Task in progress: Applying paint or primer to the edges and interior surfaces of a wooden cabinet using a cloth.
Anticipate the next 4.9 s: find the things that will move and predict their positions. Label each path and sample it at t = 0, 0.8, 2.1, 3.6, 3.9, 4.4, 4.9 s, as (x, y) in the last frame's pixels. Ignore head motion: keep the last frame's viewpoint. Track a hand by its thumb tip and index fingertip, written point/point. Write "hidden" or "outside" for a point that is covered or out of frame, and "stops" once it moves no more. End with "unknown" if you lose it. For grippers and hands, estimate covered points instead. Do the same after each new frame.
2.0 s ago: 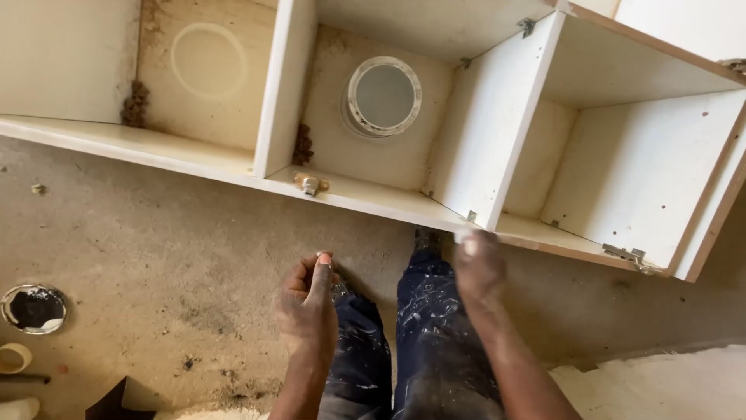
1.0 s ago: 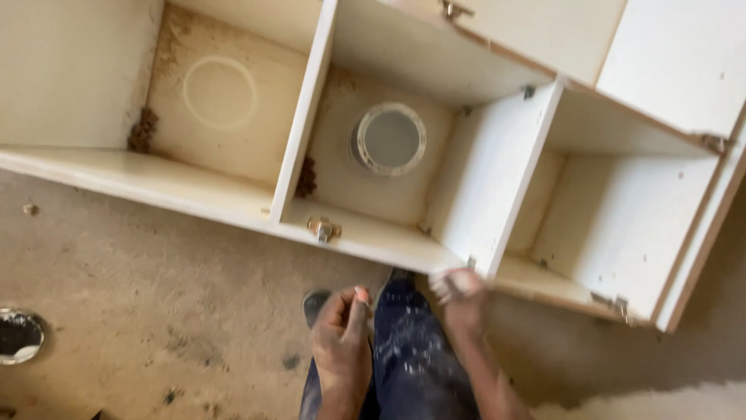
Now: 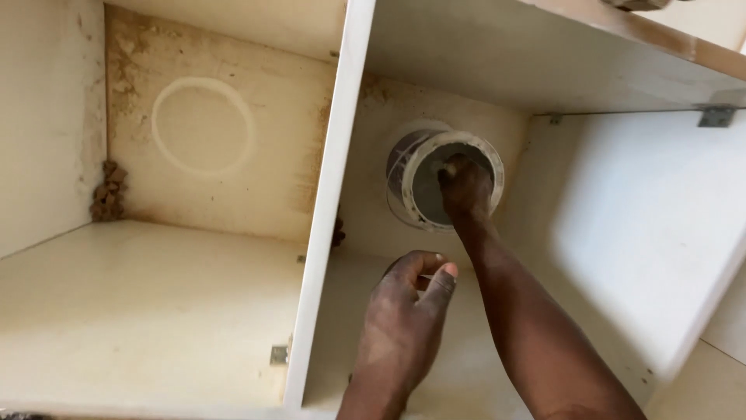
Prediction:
white cloth pad: (446, 170) (442, 184) (445, 202) (732, 63) (622, 79) outside (633, 55)
left hand: (448, 268)/(451, 268) (445, 238)/(431, 238) (403, 220)/(413, 219) (523, 203)/(520, 202) (525, 199)/(521, 200) (539, 211)/(534, 211) (547, 220)/(543, 222)
right hand: (443, 169)/(446, 166) (451, 180)/(450, 180) (442, 191)/(456, 193) (734, 48)/outside (618, 70)/(628, 66) outside (617, 39)/(633, 40)

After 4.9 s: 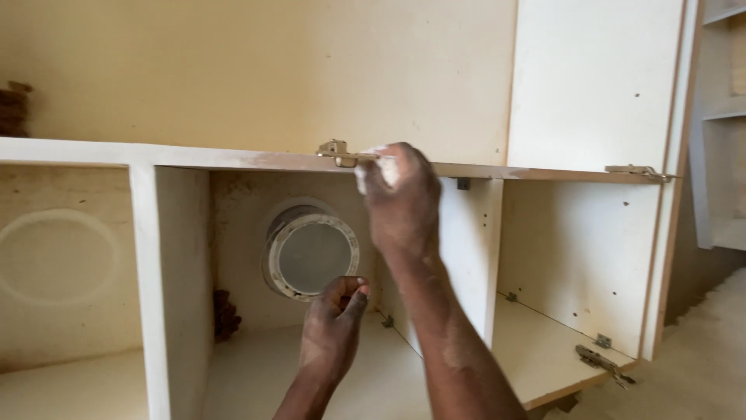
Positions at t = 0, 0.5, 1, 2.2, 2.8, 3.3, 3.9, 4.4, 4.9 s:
white cloth pad: (377, 170) (402, 179) (345, 206) (307, 155) (333, 165) (333, 157) (354, 167) (398, 167) (400, 150)
left hand: (364, 287)/(368, 285) (335, 291)/(344, 288) (316, 297)/(327, 295) (281, 307)/(293, 305) (280, 313)/(294, 308) (281, 321)/(296, 316) (286, 331)/(301, 330) (293, 327)/(307, 325) (330, 313)/(342, 310)
right hand: (361, 164)/(375, 160) (389, 170)/(400, 166) (333, 200)/(353, 192) (306, 153)/(311, 140) (363, 197)/(348, 158) (343, 177)/(338, 160) (364, 184)/(346, 165) (386, 155)/(398, 149) (394, 150)/(398, 138)

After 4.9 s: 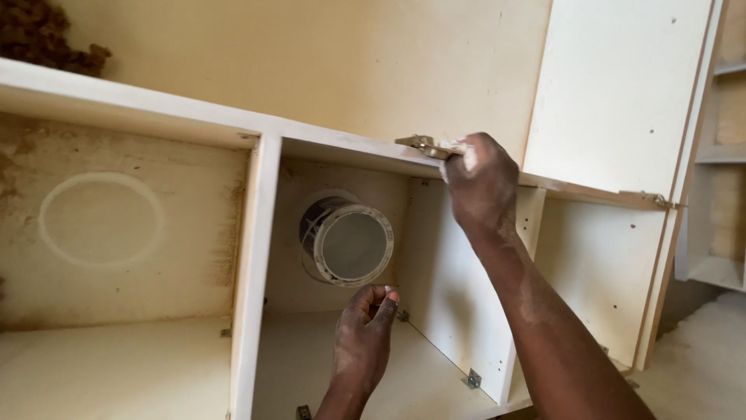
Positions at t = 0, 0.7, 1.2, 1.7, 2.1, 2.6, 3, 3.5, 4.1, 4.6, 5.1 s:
white cloth pad: (458, 156) (428, 226) (349, 235) (349, 231) (352, 255) (345, 260) (383, 246) (445, 178) (483, 164) (438, 179) (413, 185)
left hand: (393, 295)/(399, 294) (359, 274)/(354, 268) (360, 296)/(341, 283) (351, 301)/(336, 288) (349, 300)/(334, 288) (350, 300)/(336, 288) (351, 300)/(336, 287) (366, 294)/(353, 282) (370, 295)/(361, 284) (387, 292)/(377, 284) (394, 298)/(387, 293)
right hand: (454, 156)/(457, 146) (426, 223)/(425, 220) (349, 232)/(347, 239) (347, 229)/(344, 234) (357, 268)/(353, 256) (344, 251)/(352, 253) (371, 252)/(374, 241) (439, 170)/(449, 164) (468, 154)/(480, 163) (427, 172)/(439, 170) (421, 166)/(424, 169)

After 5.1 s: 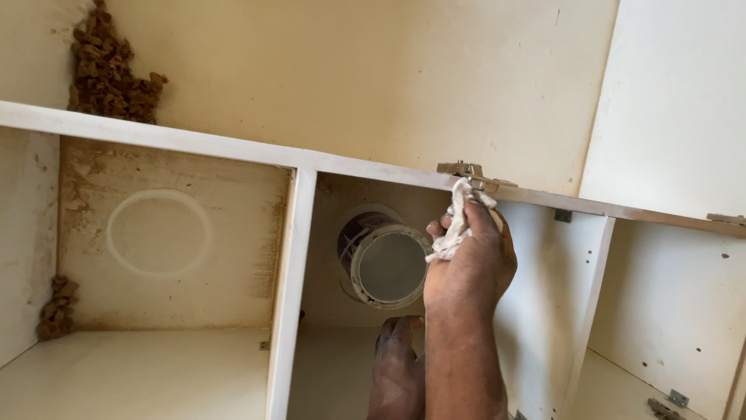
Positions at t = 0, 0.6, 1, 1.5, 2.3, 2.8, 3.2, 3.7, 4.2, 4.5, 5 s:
white cloth pad: (458, 217) (483, 227) (457, 223) (460, 183) (514, 240) (365, 216) (351, 169) (308, 213) (393, 329) (397, 263) (386, 239)
left hand: (434, 333)/(426, 324) (441, 336)/(434, 325) (432, 339)/(424, 329) (408, 339)/(408, 328) (406, 342)/(406, 332) (404, 345)/(412, 344) (380, 348)/(380, 337) (378, 377)/(373, 376) outside (341, 264)/(338, 262) (345, 262)/(346, 260)
right hand: (468, 197)/(472, 200) (488, 218)/(496, 210) (451, 215)/(442, 216) (468, 197)/(471, 200) (516, 237)/(523, 229) (363, 205)/(375, 191) (332, 177)/(351, 159) (292, 244)/(289, 233) (380, 337)/(387, 313) (393, 268)/(396, 259) (382, 241)/(383, 234)

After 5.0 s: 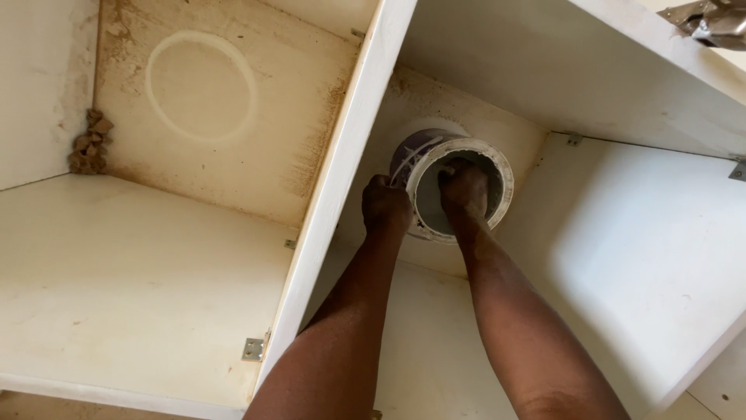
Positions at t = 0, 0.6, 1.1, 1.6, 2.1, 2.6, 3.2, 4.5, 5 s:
white cloth pad: (446, 171) (449, 223) (570, 379) outside outside (739, 323) outside outside outside
purple and white paint can: (452, 186) (457, 213) (625, 366) outside outside (647, 258) (652, 254) stops
left hand: (394, 184)/(395, 182) (409, 236)/(414, 219) outside/(544, 397) outside outside (614, 298)/(589, 269) outside outside outside
right hand: (442, 172)/(445, 165) (459, 216)/(449, 216) (580, 359)/(560, 353) outside outside (745, 315)/(720, 305) outside outside outside

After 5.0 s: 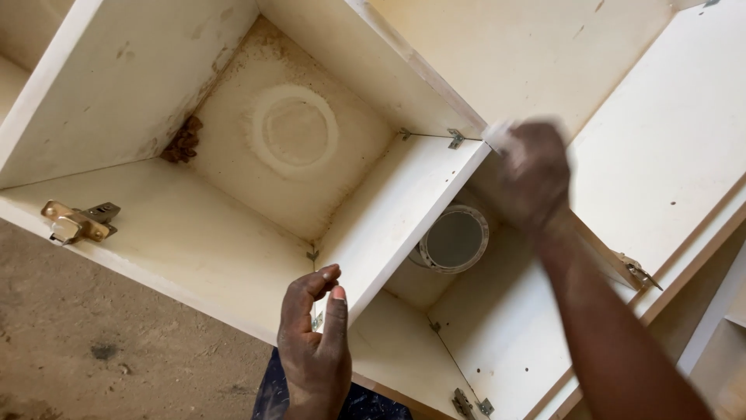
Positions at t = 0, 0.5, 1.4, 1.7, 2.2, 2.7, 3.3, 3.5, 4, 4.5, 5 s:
white cloth pad: (499, 136) (318, 365) (284, 338) (305, 339) (328, 355) (497, 156) (458, 95) (498, 137) (497, 142) (480, 121) (511, 185)
left hand: (336, 293)/(335, 272) (224, 343)/(223, 321) outside outside outside (301, 396)/(310, 366) (395, 267)/(399, 235) (372, 239)/(378, 213) (362, 212)/(370, 191) (436, 270)/(440, 251) (460, 323)/(460, 310)
right hand: (501, 155)/(502, 142) (329, 363)/(327, 357) (296, 339)/(284, 332) (320, 342)/(298, 345) (321, 365)/(332, 347) (495, 165)/(502, 149) (447, 90)/(462, 100) (479, 128)/(488, 133) (483, 124)/(496, 140) (483, 123)/(491, 124) (516, 176)/(526, 172)

